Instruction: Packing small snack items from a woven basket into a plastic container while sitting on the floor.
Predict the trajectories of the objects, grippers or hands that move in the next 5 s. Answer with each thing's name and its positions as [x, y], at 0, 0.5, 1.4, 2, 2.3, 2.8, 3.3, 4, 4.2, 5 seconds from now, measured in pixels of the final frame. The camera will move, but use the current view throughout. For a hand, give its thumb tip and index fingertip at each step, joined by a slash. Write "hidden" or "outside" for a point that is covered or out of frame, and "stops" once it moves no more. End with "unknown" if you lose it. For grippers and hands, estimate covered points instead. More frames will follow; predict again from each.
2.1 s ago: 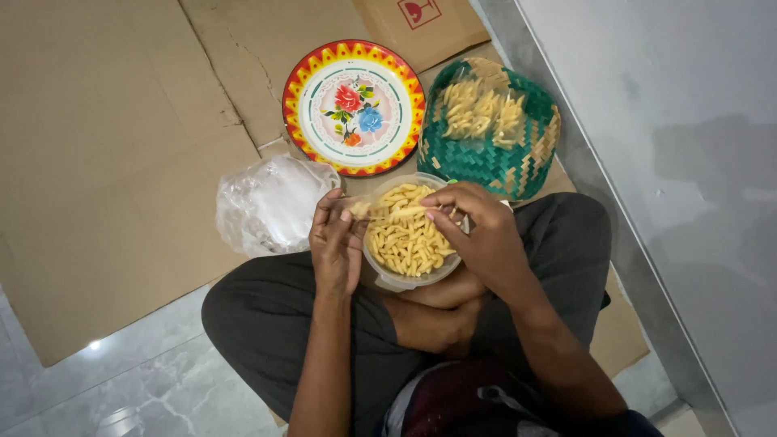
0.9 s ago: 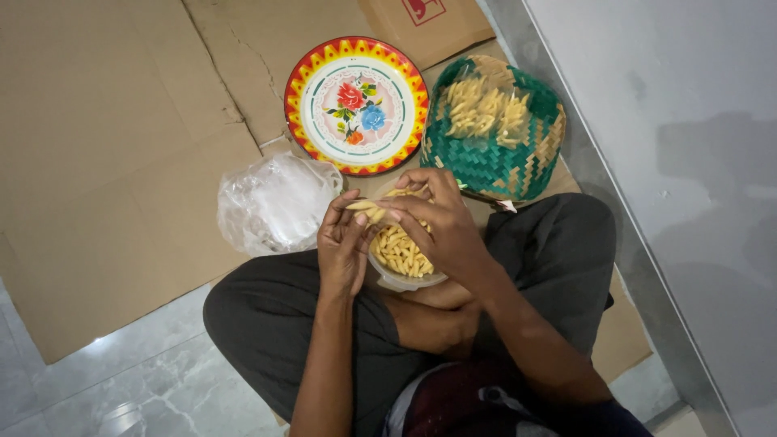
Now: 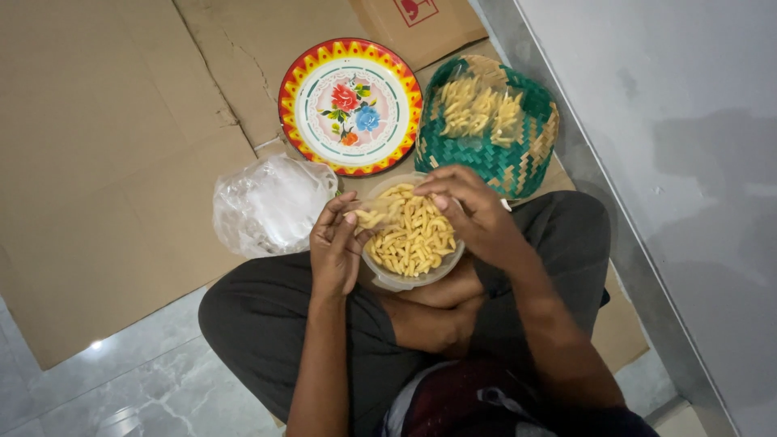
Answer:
yellow snack stick: hidden hidden hidden [411, 213] [406, 217] [397, 216] [378, 210] [379, 208] [378, 207] hidden
right hand: [435, 199]/[413, 192] [410, 229]/[409, 227] [413, 248]/[408, 236] [419, 218]/[410, 206] [425, 221]/[409, 209] [415, 214]/[407, 204] [400, 208]/[401, 201] [414, 203]/[408, 204] [410, 217]/[399, 208] [392, 235]/[382, 197]

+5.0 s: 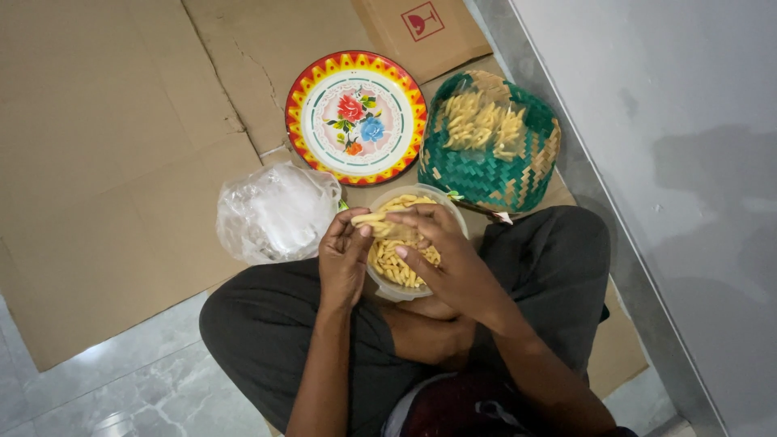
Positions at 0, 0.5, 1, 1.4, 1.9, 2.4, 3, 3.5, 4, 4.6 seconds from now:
small clear pouch of snack sticks: [379, 226] [369, 223] [360, 227] [356, 226] [356, 226] [355, 221] [366, 223] stops
yellow snack stick: hidden hidden hidden hidden hidden [413, 226] [372, 215] [374, 215] [372, 217] hidden
left hand: [367, 228]/[365, 212] [346, 224]/[351, 208] [331, 221]/[340, 215] [328, 222]/[337, 215] [327, 222]/[336, 215] [328, 219]/[341, 209] [343, 224]/[351, 217] [349, 223]/[355, 218] stops
right hand: [399, 249]/[390, 211] [441, 223]/[426, 204] [389, 251]/[390, 248] [378, 252]/[391, 248] [416, 246]/[419, 239] [427, 223]/[425, 216] [384, 214]/[384, 209] [389, 213]/[394, 213] [391, 217]/[392, 211] [403, 217]/[402, 217]

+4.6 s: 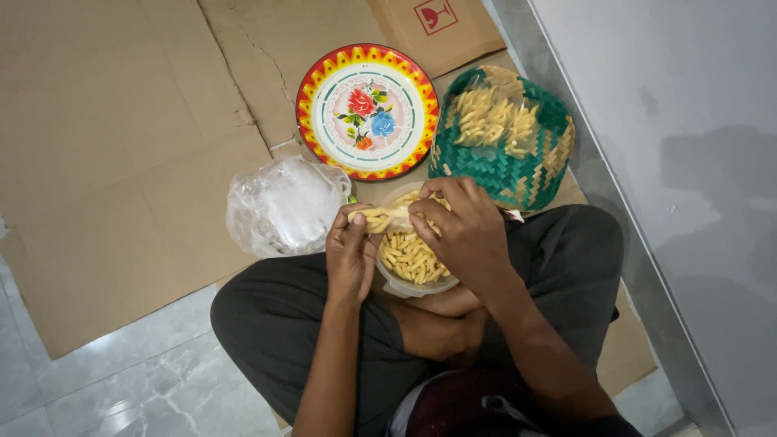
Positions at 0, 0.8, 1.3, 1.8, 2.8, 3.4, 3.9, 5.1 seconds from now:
right hand: [414, 211]/[413, 211] [415, 210]/[412, 208] [400, 213]/[403, 213] [389, 212]/[400, 210] [393, 223]/[391, 221] [388, 221]/[385, 219] [390, 227]/[371, 208] [398, 224]/[387, 202]

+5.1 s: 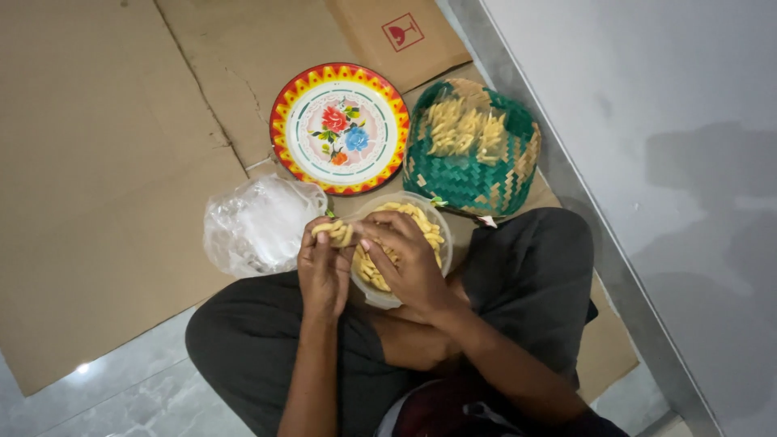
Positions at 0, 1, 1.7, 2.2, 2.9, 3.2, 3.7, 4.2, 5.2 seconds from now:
small clear pouch of snack sticks: [338, 232] [509, 149] [510, 135] [507, 138] [490, 151] stops
small empty clear pouch: hidden hidden hidden hidden hidden hidden [230, 224] [220, 231] [380, 258]
left hand: [321, 234]/[327, 219] [295, 226]/[299, 214] [295, 230]/[300, 216] [295, 228]/[300, 216] [306, 224]/[323, 238] [267, 215]/[269, 201] [236, 225]/[214, 223] [218, 225]/[216, 224] [386, 269]/[353, 225]
right hand: [363, 241]/[351, 220] [510, 153]/[508, 153] [508, 139]/[505, 139] [508, 149]/[505, 142] [530, 154]/[519, 140] [538, 158]/[541, 138] [538, 164]/[535, 141] [536, 170]/[532, 148] [395, 254]/[388, 243]

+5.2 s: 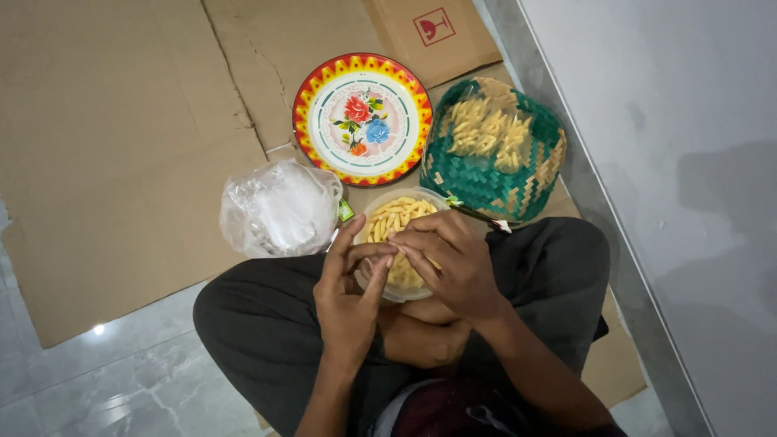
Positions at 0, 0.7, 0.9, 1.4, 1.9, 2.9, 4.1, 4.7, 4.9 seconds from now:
small empty clear pouch: [386, 254] [402, 263] [404, 265] [410, 263] [415, 264] [414, 269] [401, 260] [349, 228] [351, 231]
left hand: [391, 265]/[361, 218] [406, 271]/[390, 228] [412, 272]/[393, 228] [412, 274]/[395, 234] [416, 275]/[404, 235] [423, 274]/[421, 263] [395, 260]/[399, 250] [345, 224]/[326, 200] [357, 235]/[338, 214]
right hand: [402, 251]/[395, 239] [417, 260]/[420, 248] [422, 262]/[426, 251] [435, 269]/[432, 249] [431, 266]/[434, 250] [430, 257]/[433, 247] [472, 230]/[473, 230] [524, 203]/[515, 196] [526, 195]/[515, 184]

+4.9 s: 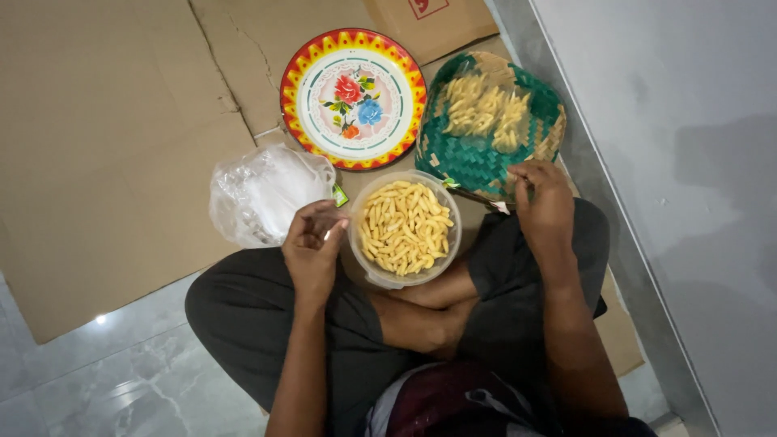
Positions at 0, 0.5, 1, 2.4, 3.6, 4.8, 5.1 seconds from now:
small empty clear pouch: [344, 220] [366, 226] [377, 228] [386, 233] [380, 229] [353, 215] [352, 217]
left hand: [350, 224]/[329, 203] [363, 226]/[359, 217] [373, 227]/[378, 217] [391, 242]/[393, 212] [383, 244]/[384, 208] [361, 221]/[359, 196] [359, 220]/[361, 211]
right hand: [522, 178]/[511, 168] [386, 240]/[377, 227] [384, 245]/[372, 241] [400, 255]/[380, 218] [405, 256]/[385, 224] [372, 248]/[376, 240] [378, 244]/[380, 232]

